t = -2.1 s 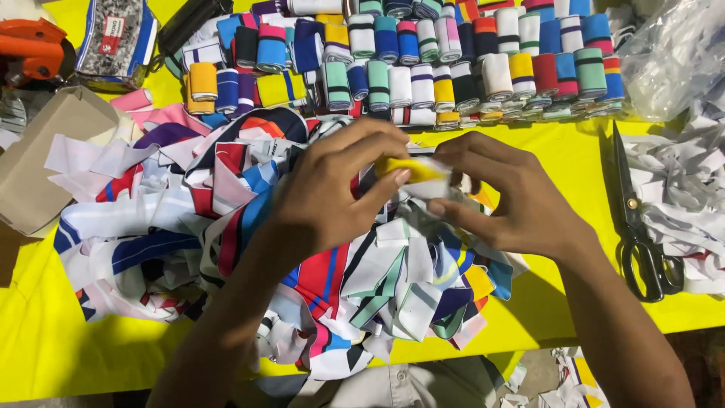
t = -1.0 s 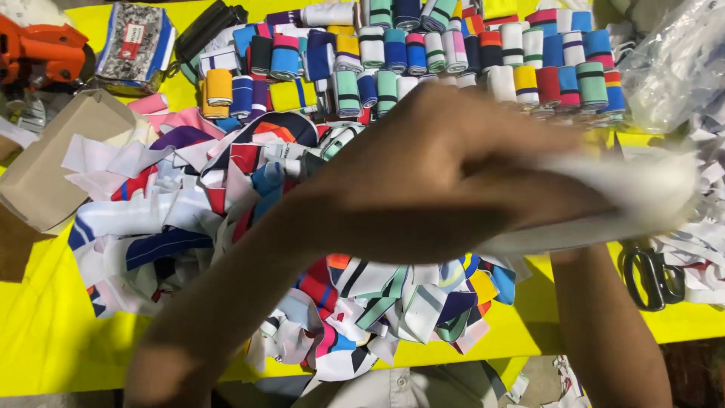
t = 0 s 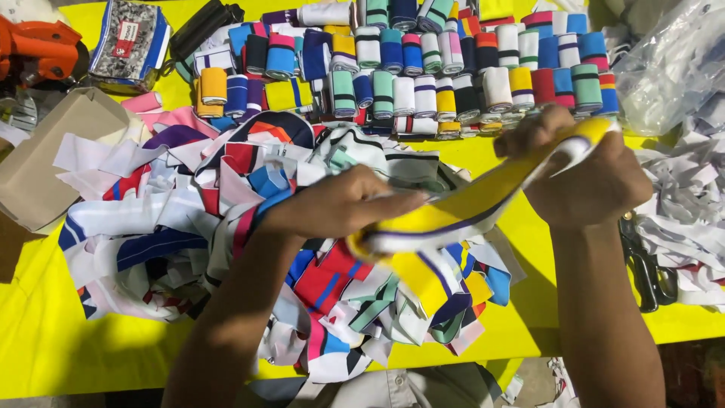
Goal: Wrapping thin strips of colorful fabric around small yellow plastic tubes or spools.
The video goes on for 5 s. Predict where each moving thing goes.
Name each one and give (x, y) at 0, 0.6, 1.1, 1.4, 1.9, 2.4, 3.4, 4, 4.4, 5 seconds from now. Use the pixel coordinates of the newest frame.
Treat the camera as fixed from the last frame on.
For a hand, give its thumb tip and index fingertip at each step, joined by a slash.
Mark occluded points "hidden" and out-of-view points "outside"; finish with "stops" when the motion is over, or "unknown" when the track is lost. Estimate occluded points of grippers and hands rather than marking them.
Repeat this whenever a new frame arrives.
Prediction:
yellow fabric strip with purple and white stripes: (476, 206) (433, 195) (423, 190) stops
left hand: (414, 198)/(395, 241) (420, 187)/(424, 160) (406, 176)/(414, 176) (411, 175)/(415, 164) (407, 172)/(412, 161) (406, 173)/(414, 159) (413, 179)/(409, 154) (403, 178)/(414, 165) (396, 176)/(414, 163) (409, 179)/(408, 164)
right hand: (609, 135)/(560, 146) (447, 179)/(437, 173) (442, 167)/(457, 161) (435, 173)/(437, 150) (433, 175)/(430, 158) (432, 176)/(427, 157) (429, 178)/(426, 159) (436, 176)/(428, 160) (443, 170)/(430, 156) (428, 176)/(423, 155)

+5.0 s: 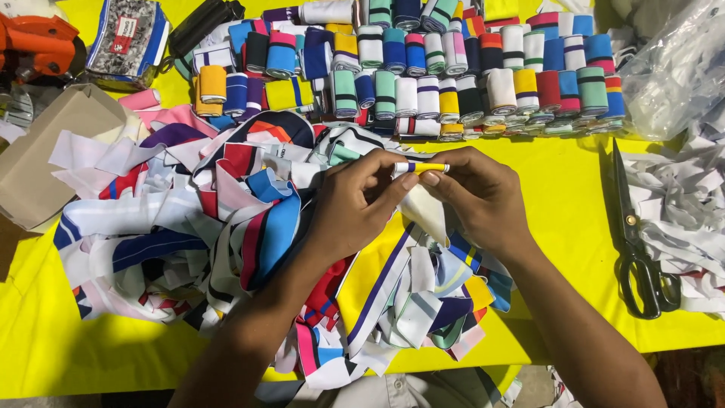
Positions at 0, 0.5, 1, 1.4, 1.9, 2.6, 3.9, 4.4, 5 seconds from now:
yellow fabric strip with purple and white stripes: (420, 195) (419, 195) (419, 193) (420, 186) (423, 178) (423, 180) (426, 174) (427, 182) (421, 178)
left hand: (411, 183)/(410, 167) (413, 180)/(412, 169) (411, 182)/(412, 167) (397, 178)/(413, 168) (407, 180)/(416, 162) (408, 185)/(413, 167) (408, 185)/(410, 168) (402, 186)/(409, 167) (414, 193)/(414, 170)
right hand: (430, 179)/(425, 158) (430, 175)/(419, 161) (427, 181)/(424, 159) (443, 179)/(436, 163) (425, 185)/(427, 146) (434, 180)/(428, 162) (433, 180)/(429, 158) (461, 181)/(433, 164) (429, 185)/(429, 160)

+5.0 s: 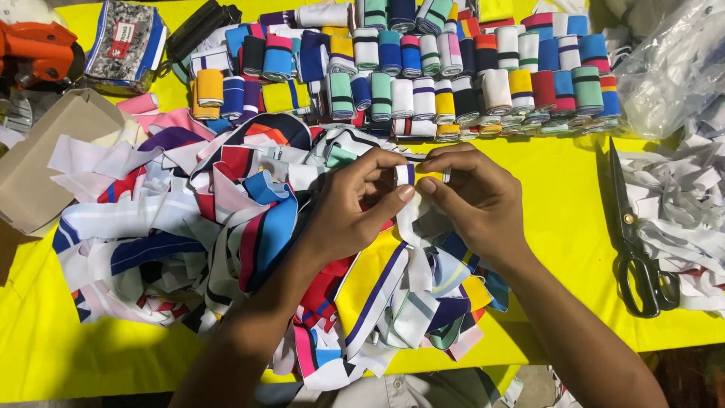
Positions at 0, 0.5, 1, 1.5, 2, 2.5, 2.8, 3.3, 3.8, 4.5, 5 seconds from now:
left hand: (409, 194)/(410, 172) (403, 174)/(406, 167) (394, 177)/(406, 163) (404, 185)/(405, 158) (402, 171)/(403, 162) (403, 177)/(402, 166) (381, 177)/(395, 174) (409, 181)/(405, 154) (405, 168)/(407, 162) (386, 166)/(398, 151) (400, 172)/(404, 156)
right hand: (425, 187)/(425, 161) (421, 183)/(417, 161) (431, 179)/(427, 159) (433, 179)/(427, 144) (424, 184)/(417, 162) (425, 185)/(415, 161) (430, 184)/(419, 166) (423, 181)/(418, 149) (423, 185)/(417, 169) (440, 181)/(435, 162) (425, 181)/(422, 147)

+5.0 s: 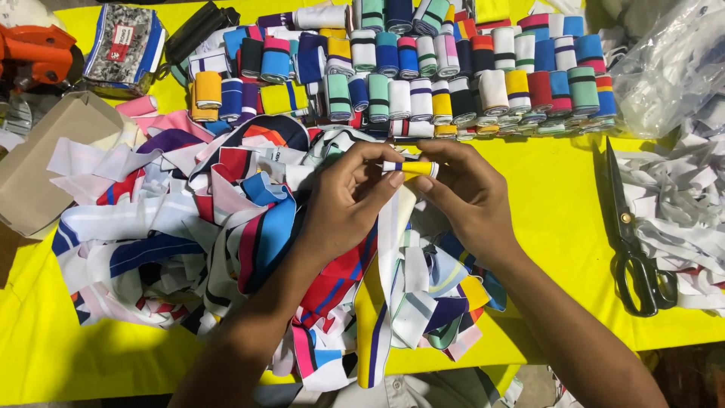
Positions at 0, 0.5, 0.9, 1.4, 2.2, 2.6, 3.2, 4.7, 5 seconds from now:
yellow fabric strip with purple and white stripes: (409, 171) (398, 160) (405, 170) (409, 180) (408, 173) stops
right hand: (422, 182)/(419, 148) (410, 193)/(417, 134) (420, 187)/(414, 158) (435, 180)/(429, 161) (418, 182)/(416, 160) (434, 176)/(427, 153) (423, 177)/(419, 147) (424, 182)/(421, 153) (424, 184)/(416, 163)

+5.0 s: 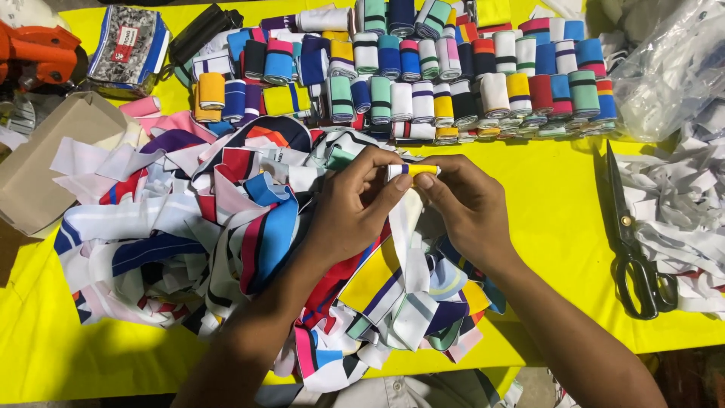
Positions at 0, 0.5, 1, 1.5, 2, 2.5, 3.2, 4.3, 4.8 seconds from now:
left hand: (405, 178)/(404, 169) (403, 179)/(403, 162) (398, 177)/(401, 154) (400, 183)/(405, 162) (383, 167)/(400, 151) (399, 174)/(405, 163) (405, 180)/(405, 156) (401, 172)/(405, 161) (395, 171)/(394, 144)
right hand: (426, 186)/(418, 164) (431, 179)/(424, 156) (433, 180)/(423, 162) (426, 184)/(420, 159) (427, 178)/(427, 147) (424, 184)/(420, 153) (429, 185)/(424, 158) (424, 184)/(421, 157) (422, 183)/(422, 147)

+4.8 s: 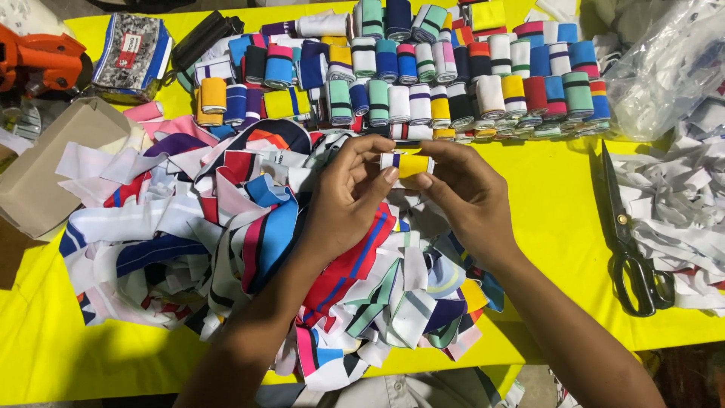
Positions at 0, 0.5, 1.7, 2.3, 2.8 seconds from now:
yellow fabric strip with purple and white stripes: (407, 167) (409, 166) (471, 86) (467, 86) (468, 114)
left hand: (392, 170)/(392, 144) (399, 173)/(401, 153) (451, 177)/(454, 150) (451, 168)/(458, 143) (384, 269)/(381, 236)
right hand: (420, 182)/(419, 147) (422, 183)/(418, 155) (474, 81)/(473, 73) (468, 79)/(470, 73) (465, 236)/(460, 232)

